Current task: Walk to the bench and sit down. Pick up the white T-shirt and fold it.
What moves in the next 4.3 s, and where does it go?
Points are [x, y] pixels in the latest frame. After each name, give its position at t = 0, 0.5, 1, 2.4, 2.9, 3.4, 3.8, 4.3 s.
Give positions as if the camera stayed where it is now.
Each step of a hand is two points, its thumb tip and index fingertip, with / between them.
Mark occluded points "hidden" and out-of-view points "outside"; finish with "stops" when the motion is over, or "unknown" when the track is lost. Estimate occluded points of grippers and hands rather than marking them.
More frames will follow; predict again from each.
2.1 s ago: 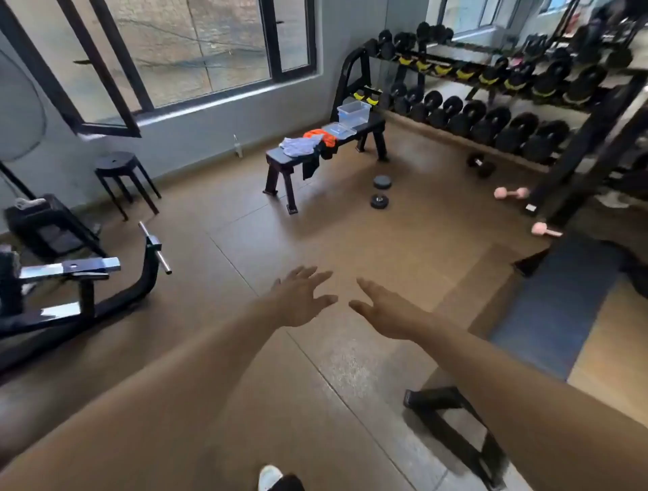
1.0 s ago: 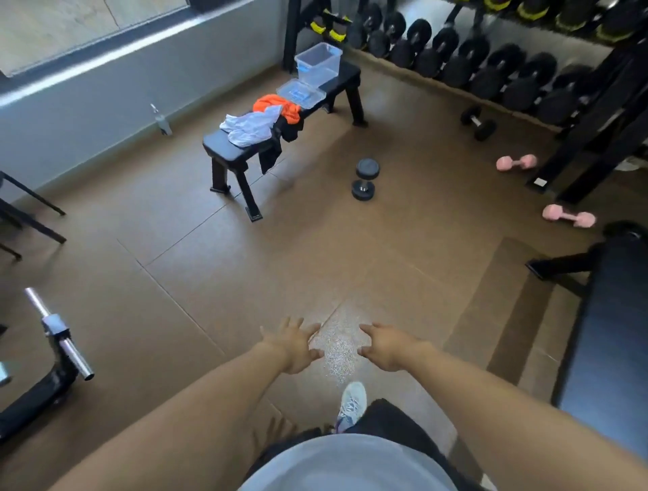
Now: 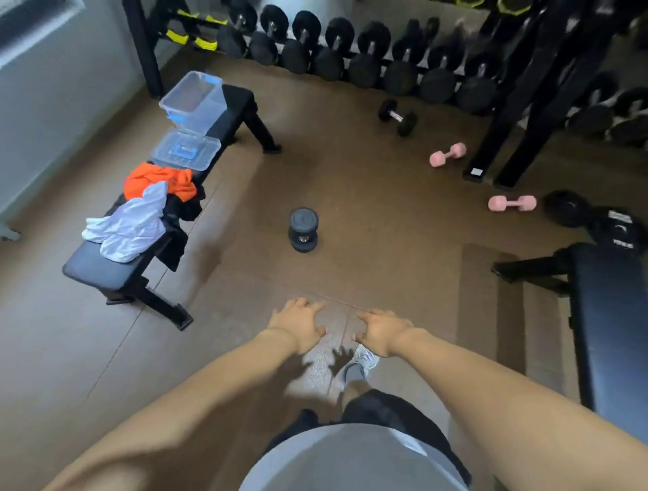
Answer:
left hand: [326, 326]/[322, 298] [386, 209]/[382, 201] [397, 132]/[389, 136] [239, 79]/[228, 93] [177, 98]/[166, 114] [155, 126]/[141, 142] [162, 178]/[150, 186] [159, 209]/[147, 214]
right hand: [353, 332]/[359, 310] [415, 216]/[418, 209] [421, 127]/[423, 126] [243, 67]/[234, 74] [182, 91]/[178, 103] [160, 112]/[151, 123] [164, 164]/[153, 170] [161, 199]/[154, 199]

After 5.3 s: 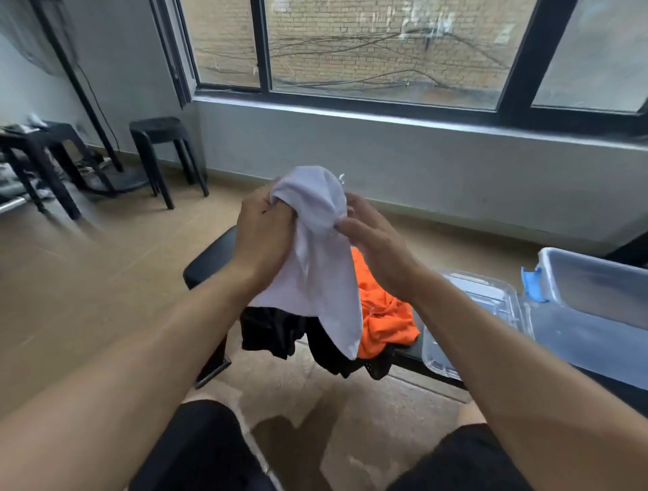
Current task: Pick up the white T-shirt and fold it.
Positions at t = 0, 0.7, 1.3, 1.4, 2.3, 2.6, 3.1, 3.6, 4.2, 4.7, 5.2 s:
white T-shirt: [314, 258] [359, 349] [312, 309] [317, 312] [389, 308] [380, 316] [381, 300] [389, 288] [378, 309] [387, 294] [396, 310]
left hand: [287, 198]/[305, 215] [278, 202]/[284, 217] [235, 196]/[245, 220] [243, 203]/[246, 232] [325, 233]/[326, 247] [354, 256]/[361, 265] [335, 236]/[331, 240] [314, 216]/[326, 237] [370, 258]/[372, 264] [343, 238]/[337, 266] [367, 269]/[352, 238]
right hand: [331, 222]/[320, 202] [374, 267]/[368, 292] [370, 263]/[370, 275] [379, 255]/[385, 275] [397, 259]/[405, 266] [370, 260]/[384, 278] [411, 266]/[407, 267] [471, 220]/[469, 221] [380, 253]/[378, 252] [446, 227]/[445, 238] [402, 243]/[404, 231]

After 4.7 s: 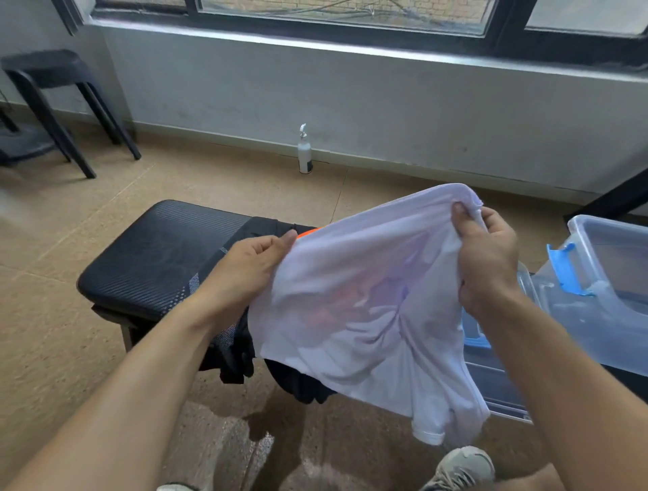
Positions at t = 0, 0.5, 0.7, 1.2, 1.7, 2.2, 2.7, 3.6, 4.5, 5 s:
white T-shirt: [375, 309] [390, 335] [377, 348] [381, 326] [400, 311] [382, 333] [361, 336] [340, 345] [349, 353] [317, 346]
left hand: [302, 228]/[298, 269] [343, 278]/[317, 224] [350, 286]/[343, 262] [316, 270]/[286, 263] [304, 269]/[287, 278] [313, 244]/[314, 238] [345, 275]/[338, 249] [307, 262]/[298, 259] [338, 287]/[336, 277] [264, 238]/[255, 232]
right hand: [456, 200]/[455, 216] [394, 230]/[397, 212] [358, 278]/[353, 237] [411, 246]/[427, 263] [509, 189]/[490, 191] [408, 245]/[400, 251] [375, 294]/[351, 242] [334, 311]/[331, 290] [328, 315]/[353, 281] [346, 451]/[387, 406]

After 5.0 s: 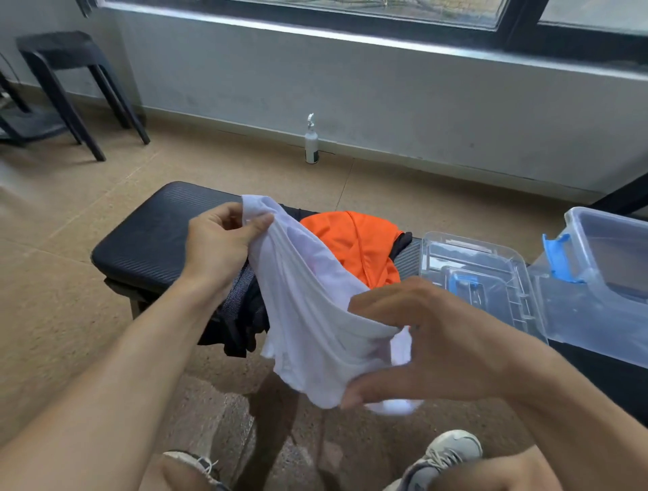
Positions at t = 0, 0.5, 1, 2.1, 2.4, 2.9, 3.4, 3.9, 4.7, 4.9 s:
white T-shirt: [319, 314] [331, 333] [330, 306] [351, 303] [339, 333] [329, 331] [335, 346] [315, 328] [407, 279] [411, 267]
left hand: [272, 216]/[264, 210] [240, 223]/[246, 213] [245, 223]/[249, 219] [303, 224]/[297, 228] [341, 242]/[342, 257] [330, 244]/[337, 240] [333, 240]/[359, 244] [314, 216]/[324, 206] [344, 299]/[340, 308] [337, 271]/[329, 279]
right hand: [342, 397]/[380, 364] [399, 292]/[432, 300] [417, 290]/[427, 282] [420, 219]/[423, 233] [342, 243]/[349, 262] [352, 242]/[350, 237] [344, 291]/[368, 287] [338, 221]/[354, 227] [442, 100]/[462, 138] [481, 78]/[505, 115]

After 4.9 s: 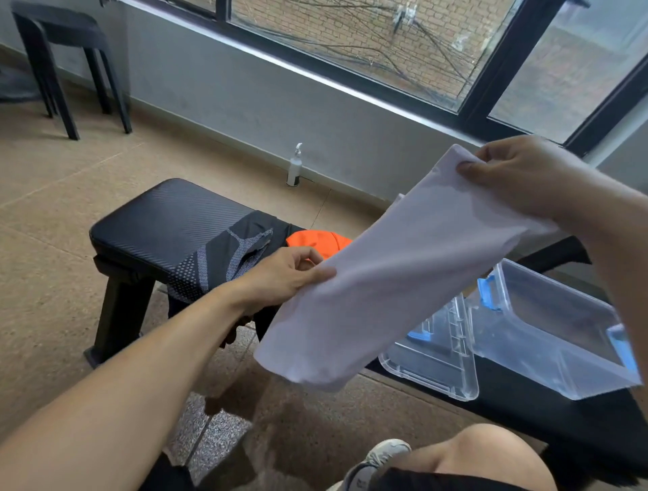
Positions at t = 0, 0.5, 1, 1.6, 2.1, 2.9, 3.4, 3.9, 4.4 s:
white T-shirt: [395, 273] [466, 250] [383, 249] [353, 286] [299, 283] [308, 281] [372, 294] [336, 293] [339, 297]
left hand: [337, 272]/[329, 278] [366, 295]/[368, 266] [301, 226]/[284, 231] [268, 252]/[251, 239] [232, 236]/[237, 229] [279, 259]/[275, 248] [342, 304]/[348, 277] [322, 253]/[309, 250] [315, 276]/[309, 256]
right hand: [454, 162]/[464, 186] [503, 109]/[500, 139] [508, 195]/[497, 203] [434, 234]/[427, 244] [248, 255]/[255, 250] [336, 271]/[333, 265] [403, 285]/[397, 264] [333, 293]/[323, 264] [344, 297]/[362, 285]

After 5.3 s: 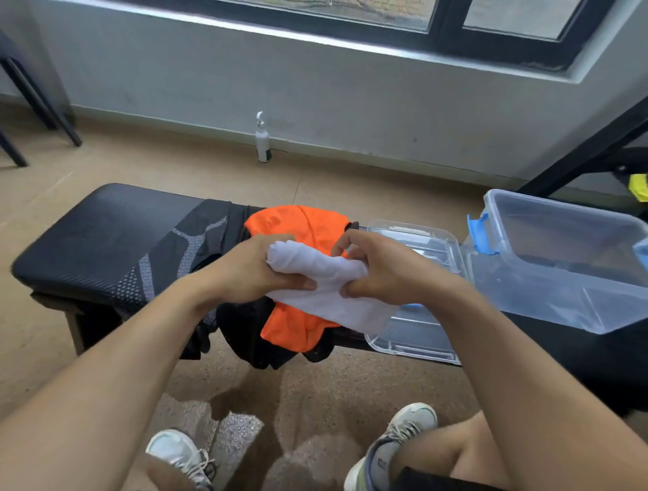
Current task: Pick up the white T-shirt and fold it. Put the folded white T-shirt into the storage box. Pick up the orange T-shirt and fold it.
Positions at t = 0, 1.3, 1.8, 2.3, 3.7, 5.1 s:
white T-shirt: [329, 283] [554, 271] [535, 279] stops
orange T-shirt: [298, 273] [298, 273] [298, 273] [316, 269] [305, 259] [328, 275]
left hand: [315, 284]/[298, 273] [519, 237]/[501, 234] [465, 226]/[458, 205] [297, 271]/[284, 243] [294, 206]/[294, 212] [327, 230]/[335, 214]
right hand: [343, 292]/[334, 259] [564, 268]/[560, 258] [529, 226]/[527, 213] [330, 285]/[325, 267] [332, 241]/[331, 227] [321, 235]/[330, 222]

